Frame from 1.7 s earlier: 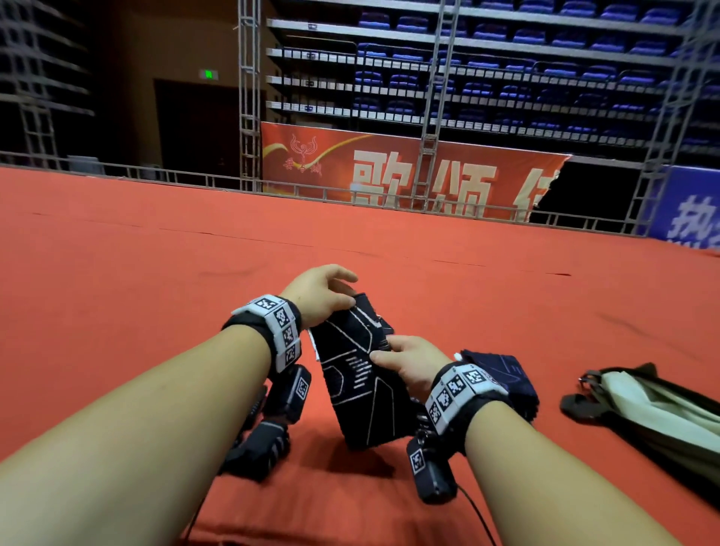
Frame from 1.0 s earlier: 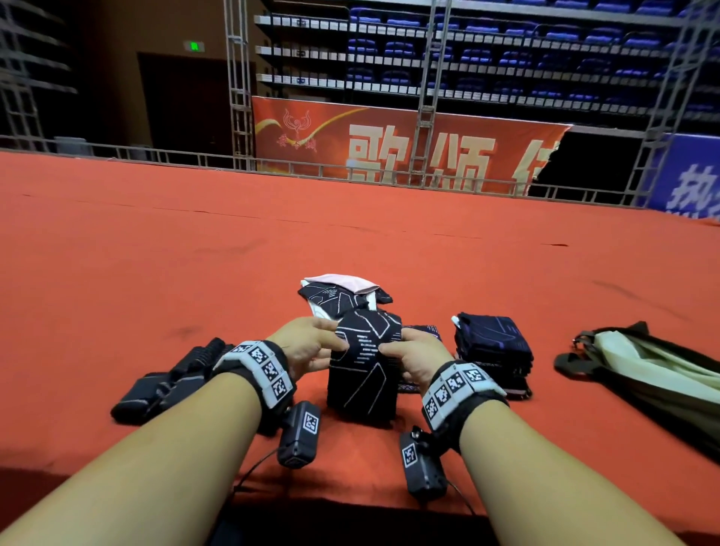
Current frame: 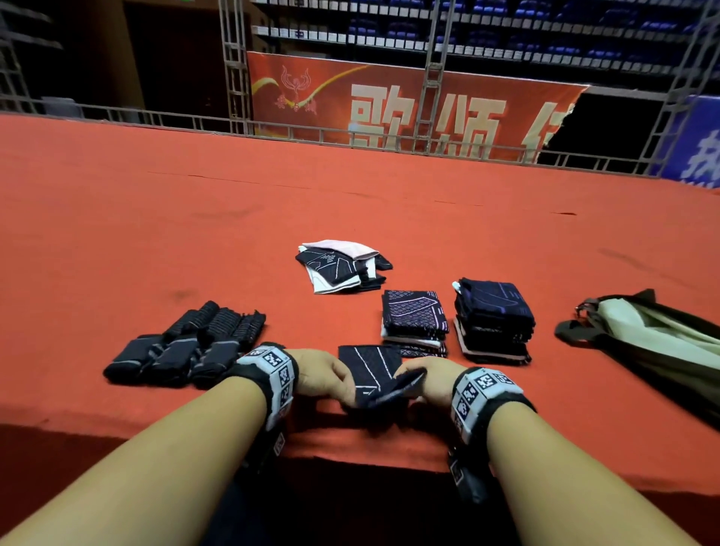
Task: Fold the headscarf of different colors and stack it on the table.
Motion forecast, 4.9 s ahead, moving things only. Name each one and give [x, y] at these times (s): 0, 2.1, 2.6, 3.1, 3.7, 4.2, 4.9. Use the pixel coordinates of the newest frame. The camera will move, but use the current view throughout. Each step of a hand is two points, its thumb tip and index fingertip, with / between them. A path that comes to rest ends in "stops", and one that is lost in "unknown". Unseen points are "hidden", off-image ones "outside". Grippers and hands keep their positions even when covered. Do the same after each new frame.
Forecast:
black headscarf with white lines: [376, 376] [383, 371] [391, 351] [434, 263] [417, 281] [412, 319] [412, 314]
left hand: [357, 408]/[350, 402] [382, 378]/[361, 336] [379, 335]/[386, 330] [402, 284]/[406, 275] [401, 299]/[388, 300] [407, 325]/[414, 291] [411, 314]/[410, 291]
right hand: [402, 397]/[393, 389] [397, 385]/[407, 344] [394, 373]/[401, 375] [449, 267]/[453, 261] [435, 301]/[425, 301] [398, 286]/[415, 291] [404, 295]/[417, 297]

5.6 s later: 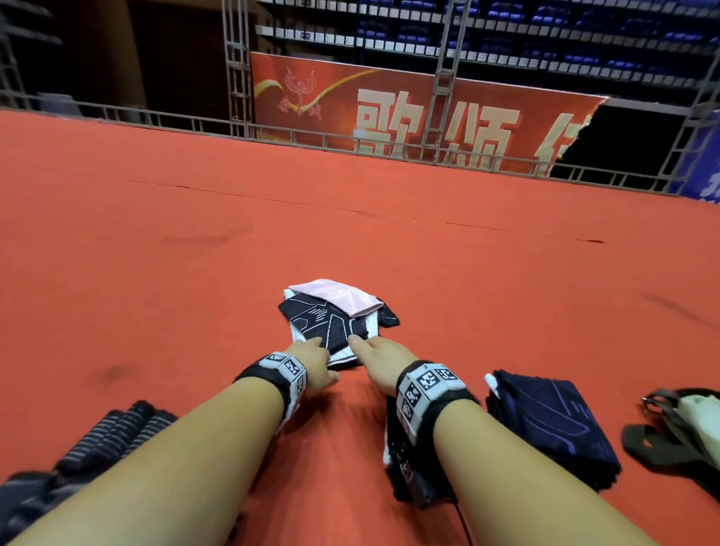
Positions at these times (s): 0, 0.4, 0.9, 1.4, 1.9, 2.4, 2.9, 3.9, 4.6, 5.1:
black headscarf with white lines: [318, 321] [319, 316] [330, 352] [366, 389] [349, 467] [334, 475] outside [364, 535] stops
left hand: [337, 372]/[322, 364] [327, 348]/[321, 346] [314, 284]/[331, 277] [344, 316]/[328, 302] [300, 445]/[305, 416] [299, 447]/[301, 418] outside [355, 543]/[346, 470] outside/[344, 476] outside/[345, 479]
right hand: [352, 335]/[362, 360] [359, 337]/[367, 365] [381, 343]/[385, 343] [397, 392]/[386, 384] [376, 462]/[369, 450] [380, 450]/[377, 447] outside [365, 545]/[395, 518] outside/[375, 487] outside/[377, 479]

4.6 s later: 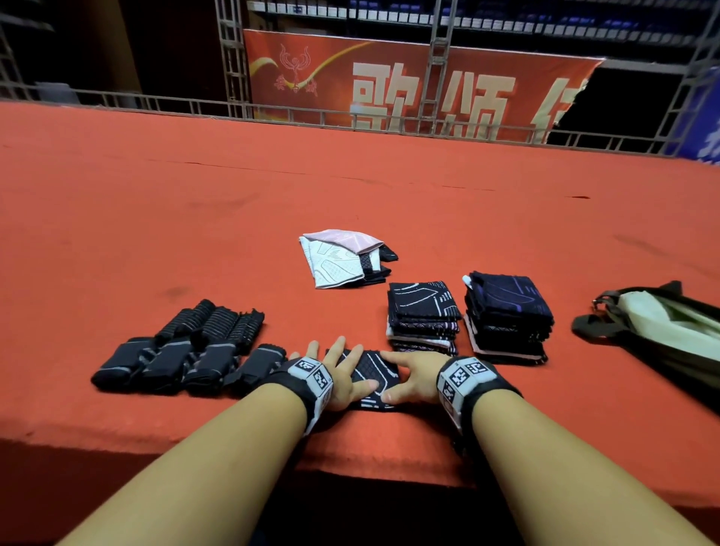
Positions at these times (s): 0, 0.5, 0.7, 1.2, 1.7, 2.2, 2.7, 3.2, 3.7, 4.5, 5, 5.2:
black headscarf with white lines: [374, 379] [375, 378] [373, 379] [370, 380] [425, 273] [433, 267] [422, 286] [418, 311] [415, 308] [417, 301] stops
white patterned headscarf: [334, 265] [334, 265] [334, 265] [334, 265] [334, 265] [334, 265] [334, 265] [334, 265] [334, 265] [334, 248] [344, 237] [353, 254]
left hand: [375, 383]/[358, 347] [379, 397]/[359, 349] [378, 396]/[357, 350] [357, 357]/[347, 352] [397, 263]/[393, 257] [414, 281]/[402, 279] [415, 285]/[406, 264] [414, 302]/[408, 283] [414, 299]/[408, 283] [341, 281]/[337, 281] [329, 213]/[348, 202] [335, 207]/[356, 180]
right hand: [382, 399]/[381, 349] [394, 407]/[382, 348] [392, 408]/[384, 347] [392, 390]/[393, 385] [434, 288]/[428, 288] [449, 273]/[446, 251] [427, 273]/[427, 263] [412, 285]/[419, 283] [408, 288]/[424, 287] [400, 248]/[404, 262] [397, 253]/[401, 244] [385, 257]/[390, 240]

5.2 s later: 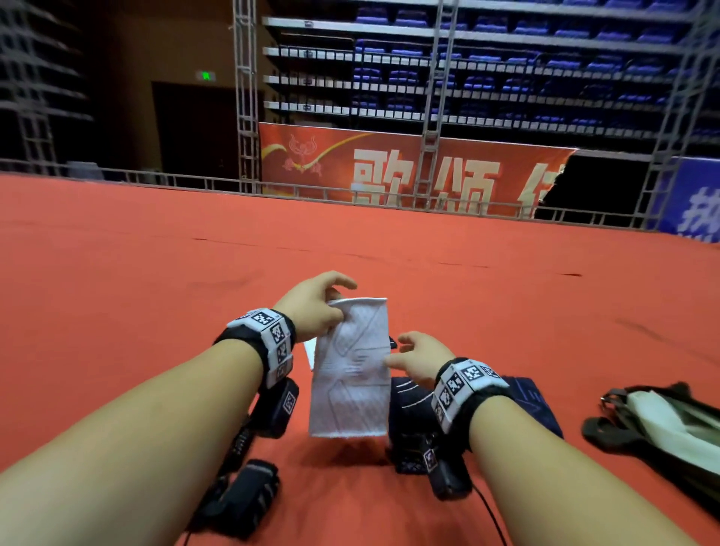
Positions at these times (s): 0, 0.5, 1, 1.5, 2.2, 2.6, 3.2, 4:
white patterned headscarf: [351, 367] [366, 405] [350, 418] [354, 525] [362, 496] stops
left hand: [335, 316]/[355, 290] [356, 345]/[353, 347] [331, 411]/[332, 395] outside/[317, 530] [337, 469]/[335, 436] [361, 489]/[350, 447] [369, 496]/[351, 449] [367, 483]/[346, 433]
right hand: [383, 363]/[388, 343] [388, 386]/[386, 380] [377, 413]/[374, 403] outside [385, 491]/[387, 498] [388, 498]/[399, 486] [380, 523]/[379, 451] [388, 536]/[373, 486]

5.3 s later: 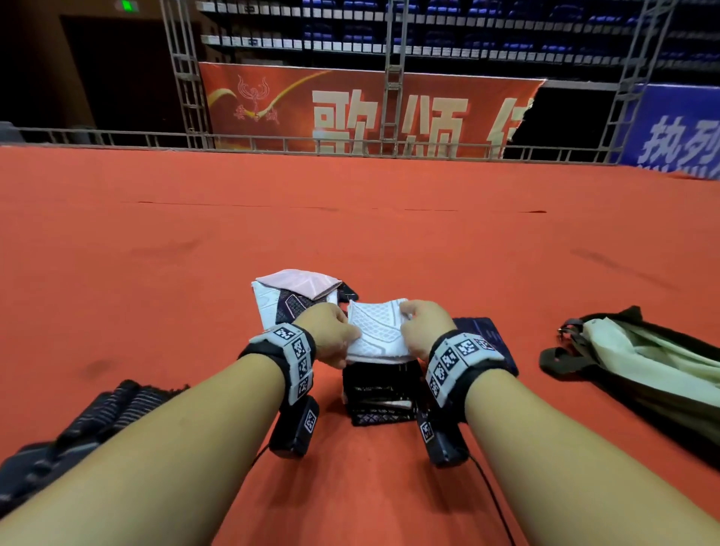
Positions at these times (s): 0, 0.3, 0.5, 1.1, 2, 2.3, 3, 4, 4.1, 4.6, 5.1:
black headscarf with pink lattice pattern: [296, 305] [296, 305] [296, 305] [296, 305] [296, 305] [296, 305] [296, 306] [284, 315] [285, 324] [306, 355] [316, 487]
pink headscarf: [300, 283] [300, 283] [300, 283] [300, 283] [300, 283] [300, 283] [288, 285] hidden hidden [227, 412] [227, 412]
left hand: [356, 334]/[348, 336] [356, 332]/[343, 330] [373, 333]/[362, 314] [374, 353]/[368, 329] [260, 345]/[259, 338] [272, 345]/[274, 340] [265, 315]/[267, 321] [259, 334]/[256, 310] [264, 334]/[262, 323] [273, 333]/[280, 319] [255, 458]/[273, 443]
right hand: [416, 324]/[402, 306] [405, 331]/[392, 318] [385, 321]/[380, 310] [364, 338]/[378, 329] [282, 342]/[286, 338] [279, 345]/[285, 340] [292, 355]/[301, 340] [285, 311]/[287, 308] [291, 306]/[292, 306] [331, 356]/[327, 340] [363, 465]/[343, 450]

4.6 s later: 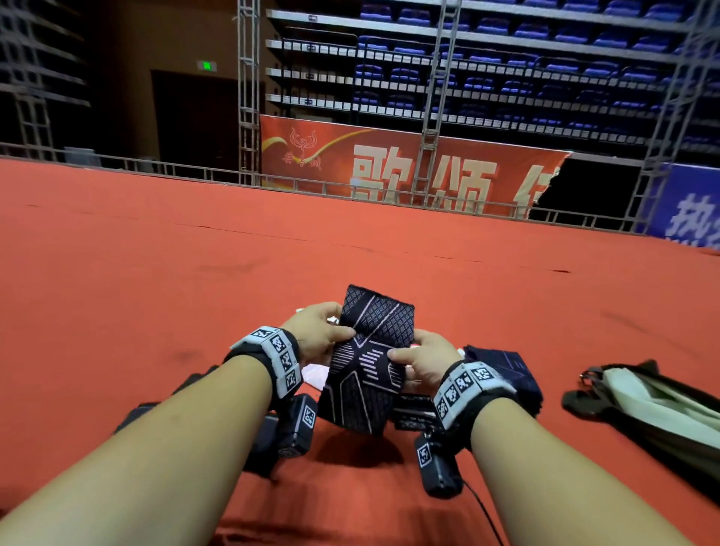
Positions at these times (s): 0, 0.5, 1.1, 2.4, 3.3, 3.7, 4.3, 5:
black headscarf with pink lattice pattern: [368, 359] [366, 472] [362, 468] [377, 445] [382, 456] [380, 457] [380, 448] [446, 342]
left hand: [350, 334]/[355, 325] [323, 436]/[337, 426] [316, 490]/[340, 465] [355, 430]/[350, 407] [384, 446]/[367, 408] [385, 446]/[367, 410] [383, 418]/[382, 411] [429, 323]/[424, 322]
right hand: [391, 360]/[388, 347] [408, 457]/[392, 443] [393, 477]/[387, 466] [375, 463]/[393, 457] [381, 471]/[388, 422] [387, 488]/[392, 423] [396, 448]/[399, 441] [473, 359]/[465, 352]

